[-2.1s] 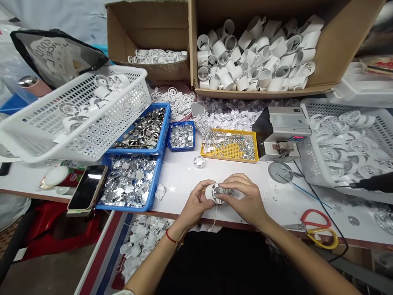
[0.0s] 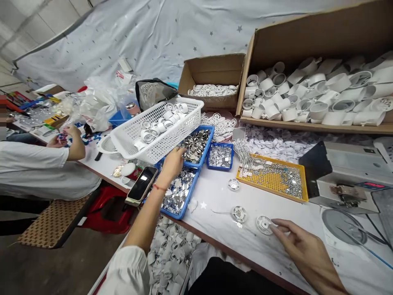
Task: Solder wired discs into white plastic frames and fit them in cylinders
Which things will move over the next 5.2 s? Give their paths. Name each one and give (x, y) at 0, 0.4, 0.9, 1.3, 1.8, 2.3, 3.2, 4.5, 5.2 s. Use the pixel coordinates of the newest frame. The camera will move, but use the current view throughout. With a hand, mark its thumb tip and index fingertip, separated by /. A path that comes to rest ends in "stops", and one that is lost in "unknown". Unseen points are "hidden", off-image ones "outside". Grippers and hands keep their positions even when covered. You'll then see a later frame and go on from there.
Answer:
white plastic cylinder with spoked end: (264, 225) (264, 225) (264, 225) (264, 225) (264, 225) (264, 225) (251, 216) (255, 217) (256, 218)
small wired metal disc: hidden hidden (260, 224) (261, 235) (283, 248) (314, 246) (313, 227) (293, 226) (263, 216)
left hand: (186, 158)/(193, 152) (193, 159)/(195, 155) (203, 151)/(201, 152) (264, 240)/(255, 240) (277, 252)/(280, 263) (270, 236)/(264, 214) (266, 229)/(255, 205) (275, 235)/(259, 207) (264, 219)/(259, 209)
right hand: (272, 228)/(271, 225) (270, 231)/(268, 229) (260, 230)/(258, 219) unknown

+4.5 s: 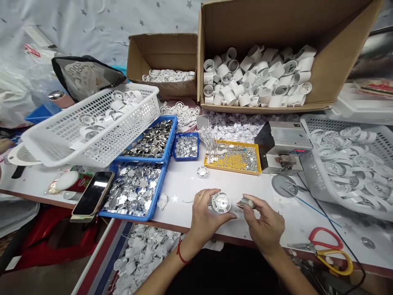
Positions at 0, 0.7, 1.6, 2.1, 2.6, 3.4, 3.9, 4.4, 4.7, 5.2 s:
white plastic cylinder with spoked end: (220, 202) (223, 202) (235, 211) (235, 215) (235, 217) (238, 215) (232, 210) (231, 215) (237, 221) (227, 210)
small wired metal disc: (246, 202) (225, 200) (235, 211) (235, 214) (235, 216) (238, 215) (232, 209) (231, 214) (237, 221) hidden
left hand: (235, 213)/(220, 192) (226, 202)/(221, 194) (244, 221)/(235, 199) (242, 223)/(235, 203) (246, 226)/(239, 206) (219, 210)/(223, 212) (236, 221)/(231, 199) (237, 224)/(231, 203) (247, 237)/(233, 208) (223, 209)/(224, 207)
right hand: (242, 203)/(241, 196) (227, 202)/(226, 201) (236, 210)/(229, 208) (232, 213)/(230, 211) (233, 217)/(229, 212) (236, 213)/(233, 210) (236, 209)/(230, 202) (232, 214)/(224, 212) (239, 222)/(232, 221) (226, 208)/(225, 202)

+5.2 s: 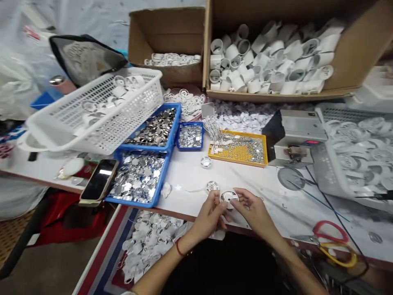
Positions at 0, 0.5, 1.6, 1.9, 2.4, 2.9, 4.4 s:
white plastic cylinder with spoked end: (229, 199) (232, 200) (243, 209) (243, 212) (241, 217) (242, 222) (239, 209)
small wired metal disc: hidden hidden (238, 208) (238, 211) (239, 217) (241, 221) hidden
left hand: (226, 198)/(226, 197) (231, 198)/(226, 199) (234, 211)/(240, 207) (234, 216)/(234, 210) (229, 213)/(226, 215) (235, 226)/(228, 213) (245, 221)/(238, 196)
right hand: (229, 198)/(227, 192) (231, 199)/(228, 193) (244, 221)/(235, 198) (244, 228)/(236, 203) (242, 237)/(240, 206) (245, 247)/(240, 211) (243, 205)/(236, 202)

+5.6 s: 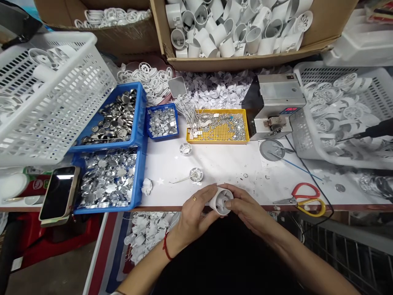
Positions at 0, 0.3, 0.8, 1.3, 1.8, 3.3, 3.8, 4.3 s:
white plastic cylinder with spoked end: (222, 201) (217, 193) (229, 205) (226, 215) (223, 218) (216, 189) stops
left hand: (221, 211)/(216, 189) (214, 200)/(221, 185) (217, 212)/(221, 201) (215, 218)/(220, 210) (214, 220)/(216, 214) (78, 211)/(74, 213) (100, 150)/(106, 146) (125, 146)/(126, 145)
right hand: (223, 203)/(214, 187) (218, 201)/(214, 179) (224, 225)/(223, 193) (227, 226)/(215, 208) (221, 225)/(215, 212) unknown

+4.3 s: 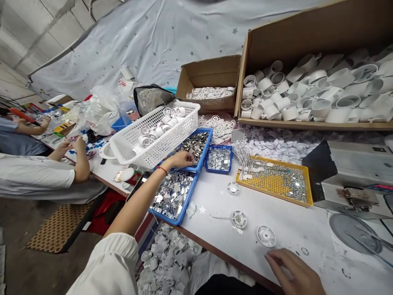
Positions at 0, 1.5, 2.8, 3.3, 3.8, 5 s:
white plastic cylinder with spoked end: (266, 237) (273, 229) (269, 236) (270, 239) (268, 231) (276, 242)
small wired metal disc: hidden (345, 258) (316, 248) (317, 243) (314, 255) (276, 243)
left hand: (194, 165)/(194, 164) (277, 241)/(274, 219) (265, 245)/(276, 226) (265, 247)/(273, 230) (269, 238)/(265, 217) (275, 255)/(278, 226)
right hand: (271, 261)/(265, 259) (339, 252)/(339, 246) (304, 241)/(315, 241) (303, 235)/(314, 239) (298, 245)/(313, 248) (274, 241)/(269, 228)

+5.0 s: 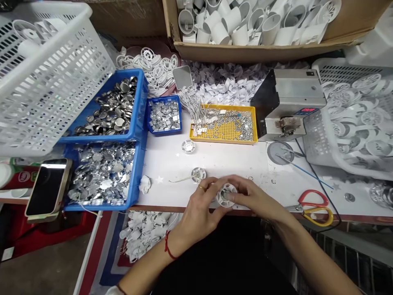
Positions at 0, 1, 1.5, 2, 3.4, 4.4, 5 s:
white plastic cylinder with spoked end: (198, 175) (198, 175) (198, 175) (198, 175) (198, 175) (198, 175) (204, 170)
white plastic cylinder with spoked end: (227, 195) (239, 192) (225, 168) (225, 167) (226, 165) (229, 170) (226, 171)
small wired metal disc: (227, 195) (239, 191) (225, 168) (225, 166) (226, 165) (229, 170) (227, 171)
red electric screwdriver: hidden hidden (353, 88) (252, 62) (275, 125) (272, 125) (234, 73)
left hand: (227, 204)/(228, 179) (234, 198)/(239, 178) (224, 175)/(221, 160) (226, 172)/(222, 157) (228, 170)/(223, 156) (231, 175)/(223, 158) (209, 171)/(202, 158)
right hand: (225, 195)/(221, 183) (249, 188)/(249, 172) (284, 86)/(278, 85) (211, 91)/(223, 100) (240, 133)/(252, 133) (245, 125)/(255, 129) (194, 99)/(206, 108)

